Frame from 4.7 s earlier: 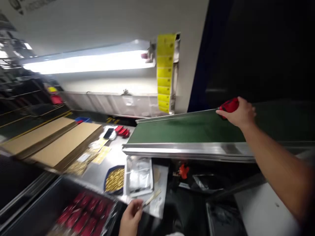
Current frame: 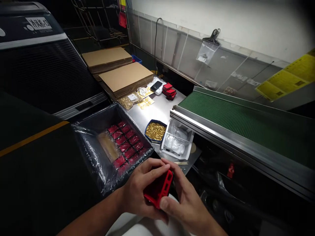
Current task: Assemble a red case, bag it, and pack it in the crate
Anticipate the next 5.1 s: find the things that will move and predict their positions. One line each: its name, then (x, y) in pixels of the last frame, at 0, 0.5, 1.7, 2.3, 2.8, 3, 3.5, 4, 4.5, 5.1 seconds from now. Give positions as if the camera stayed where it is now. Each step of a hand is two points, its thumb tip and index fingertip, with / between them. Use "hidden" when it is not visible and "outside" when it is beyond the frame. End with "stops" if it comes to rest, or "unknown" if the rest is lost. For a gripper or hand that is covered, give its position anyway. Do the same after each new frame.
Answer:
red and black plastic case: (159, 187) (151, 180) (144, 175) (147, 171) (148, 177) (149, 182) (150, 185) (150, 191) (149, 192) (151, 193)
metal nail clipper: (184, 169) (184, 169) (178, 168) (173, 170) (172, 163) (180, 173) (174, 172) (176, 176) (174, 177) (173, 179)
left hand: (169, 223)/(168, 165) (151, 181)/(155, 162) (131, 161)/(152, 158) (151, 205)/(156, 152) (156, 211)/(154, 151) (156, 219)/(157, 158) (159, 214)/(158, 161) (158, 213)/(157, 167) (157, 215)/(157, 169) (152, 206)/(160, 169)
right hand: (167, 189)/(165, 161) (189, 167)/(189, 167) (175, 166)/(175, 167) (176, 166)/(173, 168) (176, 167)/(175, 162) (189, 168)/(179, 167) (183, 172)/(175, 164) (177, 184)/(183, 167) (176, 181)/(179, 171) (178, 187)/(179, 175)

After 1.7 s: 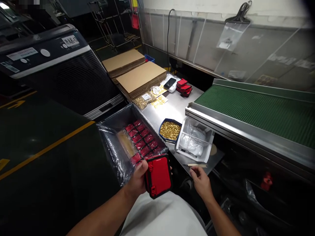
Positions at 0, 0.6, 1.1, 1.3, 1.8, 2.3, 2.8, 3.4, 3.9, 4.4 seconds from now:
red and black plastic case: (158, 176) (161, 173) (162, 179) (163, 185) (164, 188) (164, 194) (163, 196) (166, 197) stops
metal nail clipper: (195, 171) (167, 174) (168, 166) (177, 179) (165, 181) (161, 187) (158, 188) (157, 190) (153, 190) (163, 189)
left hand: (145, 161)/(166, 159) (166, 211)/(170, 154) (171, 217)/(168, 153) (171, 226)/(171, 161) (175, 221)/(172, 164) (174, 219)/(171, 170) (173, 222)/(171, 173) (166, 210)/(175, 173) (165, 207)/(176, 175) (167, 207)/(176, 172)
right hand: (191, 169)/(191, 170) (193, 170)/(189, 173) (193, 172)/(191, 166) (209, 175)/(196, 172) (201, 179)/(192, 168) (195, 192)/(201, 174) (193, 188)/(196, 177) (196, 195)/(197, 183) (194, 198)/(192, 186) (199, 194)/(200, 183)

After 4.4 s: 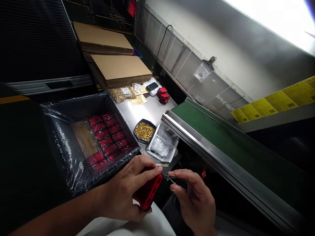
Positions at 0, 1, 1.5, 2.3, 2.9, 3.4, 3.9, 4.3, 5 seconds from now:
red and black plastic case: (149, 191) (146, 187) (132, 188) (130, 198) (139, 185) (140, 185) (143, 191) (145, 195) (153, 187)
metal nail clipper: (173, 179) (172, 174) (164, 169) (162, 175) (144, 171) (144, 169) (146, 171) (146, 172) (170, 169)
left hand: (145, 202)/(162, 168) (150, 209)/(159, 166) (140, 178)/(140, 165) (132, 166)/(144, 174) (131, 154)/(146, 159) (134, 151)/(149, 159) (137, 153)/(154, 164) (141, 155)/(152, 173) (140, 155)/(150, 160)
right hand: (175, 186)/(179, 177) (175, 175)/(178, 168) (160, 166)/(162, 169) (161, 175)/(163, 177) (145, 176)/(144, 173) (146, 174)/(144, 172) (149, 177)/(149, 168) (151, 177)/(148, 169) (175, 175)/(166, 177)

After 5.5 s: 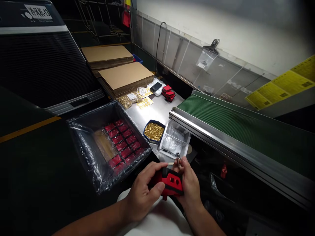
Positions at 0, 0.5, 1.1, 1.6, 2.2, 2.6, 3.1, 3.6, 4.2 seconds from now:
red and black plastic case: (169, 182) (171, 180) (174, 177) (172, 189) (173, 184) (163, 174) (151, 185) (144, 193) (139, 193)
metal nail clipper: (178, 159) (185, 157) (194, 161) (192, 162) (202, 166) (212, 169) (176, 172) hidden hidden
left hand: (164, 182)/(168, 167) (171, 195)/(167, 174) (168, 184)/(165, 176) (166, 169)/(164, 175) (179, 201)/(173, 165) (165, 189)/(165, 156) (156, 195)/(152, 168) (142, 180)/(142, 171) (136, 170)/(138, 176)
right hand: (184, 156)/(176, 162) (190, 155)/(181, 161) (202, 158)/(187, 160) (200, 163)/(186, 166) (208, 173)/(194, 168) (216, 175)/(202, 171) (175, 173)/(176, 172) (184, 170)/(183, 171) (166, 148)/(167, 150)

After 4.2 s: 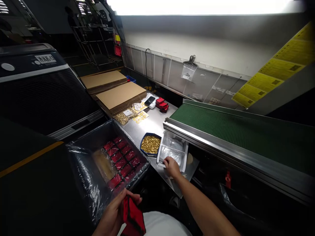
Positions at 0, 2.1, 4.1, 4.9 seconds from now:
red and black plastic case: (132, 217) (138, 211) outside (127, 164)
clear plastic bag: (167, 159) (149, 184) outside (127, 169)
left hand: (129, 189)/(132, 196) (146, 184)/(146, 191) (154, 222)/(149, 223) (130, 156)/(138, 163)
right hand: (165, 161)/(165, 163) (152, 179)/(155, 183) outside (147, 192)/(154, 181)

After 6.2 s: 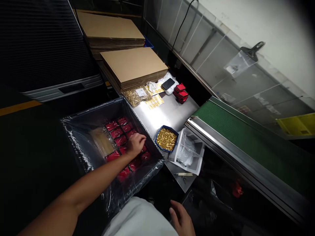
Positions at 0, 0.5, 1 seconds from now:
left hand: (145, 139)/(144, 138) (168, 143)/(167, 141) (180, 144)/(177, 145)
right hand: (172, 208)/(171, 203) (180, 232)/(178, 226) (184, 231)/(180, 223)

